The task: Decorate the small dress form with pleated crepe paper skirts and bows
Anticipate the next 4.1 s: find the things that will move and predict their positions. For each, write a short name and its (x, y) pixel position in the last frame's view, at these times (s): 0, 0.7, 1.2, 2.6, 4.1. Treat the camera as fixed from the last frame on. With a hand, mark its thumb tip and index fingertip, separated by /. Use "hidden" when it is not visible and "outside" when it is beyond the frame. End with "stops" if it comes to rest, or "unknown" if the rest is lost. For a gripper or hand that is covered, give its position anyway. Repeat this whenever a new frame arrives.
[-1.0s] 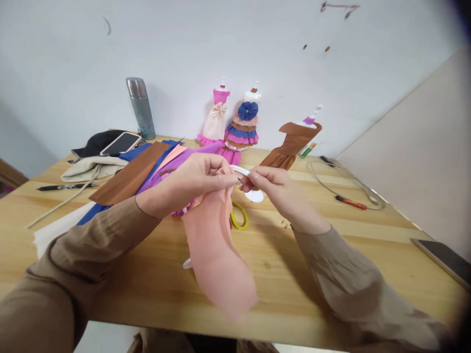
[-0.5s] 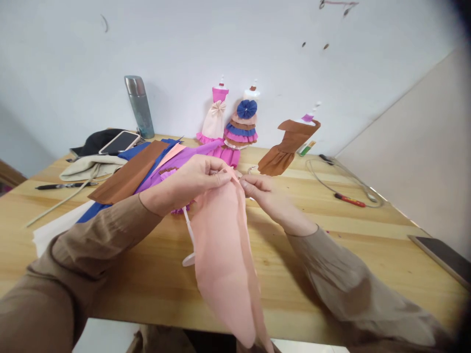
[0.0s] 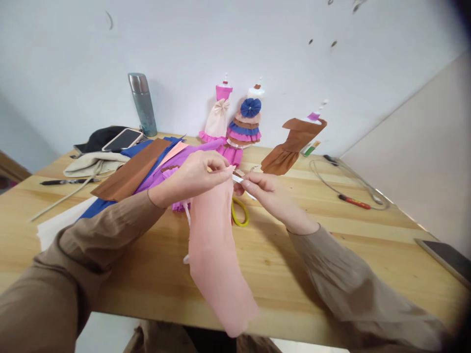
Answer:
peach crepe paper strip: (216, 250) (228, 249) (230, 219) (239, 208) (247, 221)
white tape roll: (239, 177) (243, 181) (232, 169) (228, 162) (256, 177)
left hand: (230, 173)/(221, 183) (236, 172)/(223, 182) (223, 160)/(216, 169) (217, 155)/(212, 163) (237, 160)/(231, 189)
right hand: (241, 182)/(239, 195) (258, 169)/(234, 175) (259, 173)/(240, 186) (245, 204)/(246, 204) (232, 206)/(232, 208)

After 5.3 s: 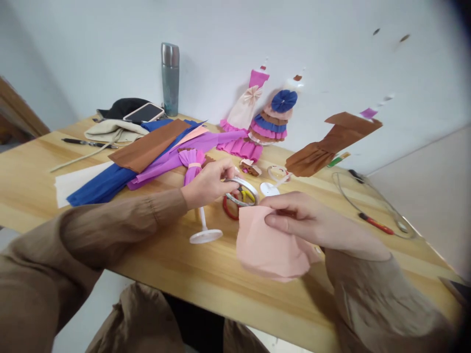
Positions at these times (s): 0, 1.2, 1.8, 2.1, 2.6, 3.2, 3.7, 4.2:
peach crepe paper strip: (271, 247) (266, 244) (286, 253) (270, 245) (265, 258) (262, 244) (257, 245) (249, 245)
white tape roll: (241, 192) (247, 196) (248, 204) (245, 203) (243, 202) (241, 203) (238, 203) (237, 199)
left hand: (240, 188)/(227, 179) (242, 209)/(244, 209) (237, 215)/(246, 219) (237, 215)/(246, 216) (239, 212)/(246, 218) (238, 214)/(243, 218) (241, 215)/(242, 219) (239, 212)/(240, 219)
right hand: (261, 219)/(270, 229) (254, 215)/(264, 229) (259, 218)/(257, 224) (252, 212)/(255, 221) (247, 224)/(248, 232) (248, 212)/(256, 222) (245, 215)/(253, 222) (241, 216)/(250, 221)

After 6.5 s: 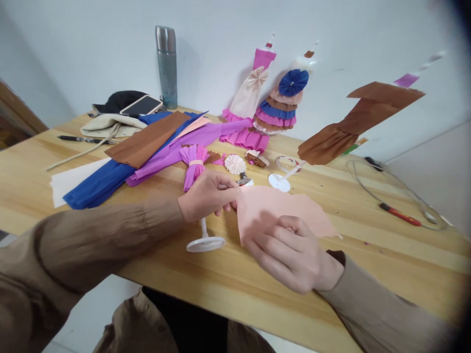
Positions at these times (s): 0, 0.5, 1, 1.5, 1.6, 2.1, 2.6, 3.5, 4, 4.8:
peach crepe paper strip: (280, 208) (278, 215) (262, 229) (264, 242) (261, 242) (255, 240) (255, 234) (261, 224) (271, 210) (279, 214)
white tape roll: (243, 183) (245, 184) (247, 191) (245, 191) (245, 191) (244, 193) (244, 193) (251, 187) (262, 168) (265, 169)
left hand: (236, 194)/(237, 203) (237, 195)/(238, 203) (245, 202)/(244, 212) (248, 204)/(244, 213) (248, 205)/(245, 214) (244, 205)/(243, 215) (247, 209)/(249, 216) (247, 199)/(258, 185) (254, 186)/(244, 178) (251, 200)/(230, 211)
right hand: (254, 236)/(250, 245) (263, 275)/(261, 278) (256, 207)/(266, 211) (250, 209)/(261, 218) (250, 211)/(254, 221) (252, 209)/(258, 220) (252, 205)/(264, 219) (258, 198)/(256, 201) (279, 180)/(279, 186) (284, 176)/(282, 184)

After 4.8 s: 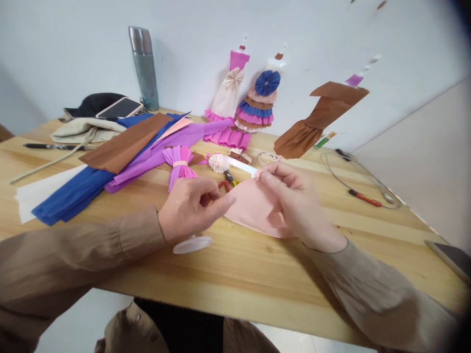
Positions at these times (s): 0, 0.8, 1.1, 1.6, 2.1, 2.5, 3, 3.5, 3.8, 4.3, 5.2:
peach crepe paper strip: (258, 208) (236, 229) (233, 230) (232, 242) (239, 230) (244, 237) (244, 235) stops
white tape roll: (242, 167) (232, 188) (231, 191) (232, 196) (226, 190) (228, 191) stops
left hand: (230, 197)/(211, 210) (234, 199)/(221, 213) (240, 205)/(222, 218) (240, 213)/(225, 226) (232, 200)/(218, 214) (228, 201)/(216, 216) (231, 203)/(217, 217) (235, 205)/(217, 219) (237, 205)/(217, 219) (231, 202)/(217, 217) (232, 205)/(217, 219)
right hand: (259, 172)/(258, 179) (234, 202)/(229, 186) (237, 210)/(232, 175) (233, 223)/(239, 174) (244, 209)/(249, 199) (242, 209)/(243, 219) (242, 207)/(247, 218) (240, 206)/(254, 220) (238, 205)/(255, 221) (246, 205)/(252, 216) (241, 205)/(251, 208)

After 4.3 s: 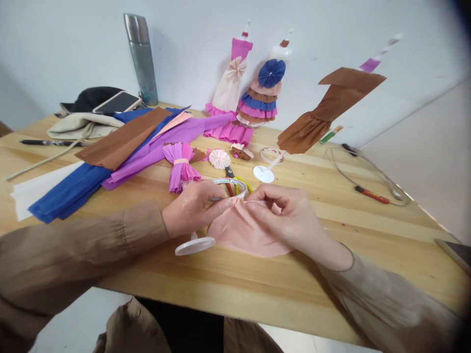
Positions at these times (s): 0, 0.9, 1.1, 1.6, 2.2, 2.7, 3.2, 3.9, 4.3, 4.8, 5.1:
peach crepe paper strip: (247, 230) (246, 231) (246, 231) (249, 230) (250, 229) (250, 231) (249, 231) (253, 210) (256, 195) (257, 187) (256, 187)
white tape roll: (230, 189) (230, 189) (231, 190) (231, 190) (232, 190) (232, 191) (232, 191) (234, 167) (236, 144) (246, 137) (244, 138)
left hand: (232, 200)/(217, 215) (232, 202)/(217, 217) (235, 205)/(217, 219) (231, 202)/(219, 217) (230, 201)/(217, 216) (234, 201)/(219, 217) (236, 204)/(219, 219) (225, 177)/(221, 147) (240, 185)/(224, 196) (241, 205)/(229, 200) (245, 204)/(232, 201)
right hand: (247, 203)/(253, 214) (242, 203)/(252, 206) (241, 203)/(254, 206) (250, 200)/(255, 201) (252, 202)/(256, 209) (246, 202)/(252, 209) (242, 204)/(255, 211) (250, 181)/(249, 188) (255, 163)/(255, 171) (265, 155)/(263, 162) (263, 156)/(261, 163)

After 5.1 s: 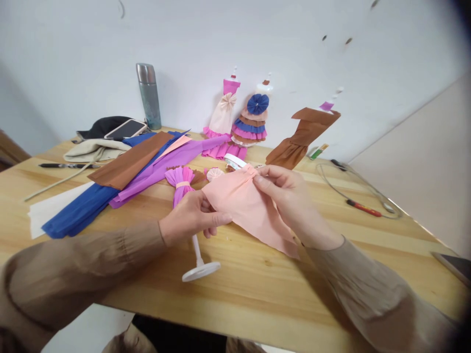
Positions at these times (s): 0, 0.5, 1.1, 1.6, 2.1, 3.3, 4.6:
peach crepe paper strip: (247, 204) (249, 212) (249, 234) (240, 224) (245, 222) (247, 227) (250, 228)
white tape roll: (235, 162) (232, 167) (228, 194) (224, 189) (224, 188) (226, 194) (228, 197)
left hand: (237, 220)/(228, 216) (214, 184)/(215, 187) (233, 209)/(233, 216) (227, 207)/(215, 220) (225, 203)/(214, 217) (228, 210)/(215, 224) (228, 211)/(213, 223)
right hand: (252, 176)/(251, 183) (251, 183)/(252, 187) (243, 207)/(235, 213) (239, 207)/(240, 184) (253, 202)/(252, 209) (246, 204)/(253, 210) (251, 206)/(256, 216)

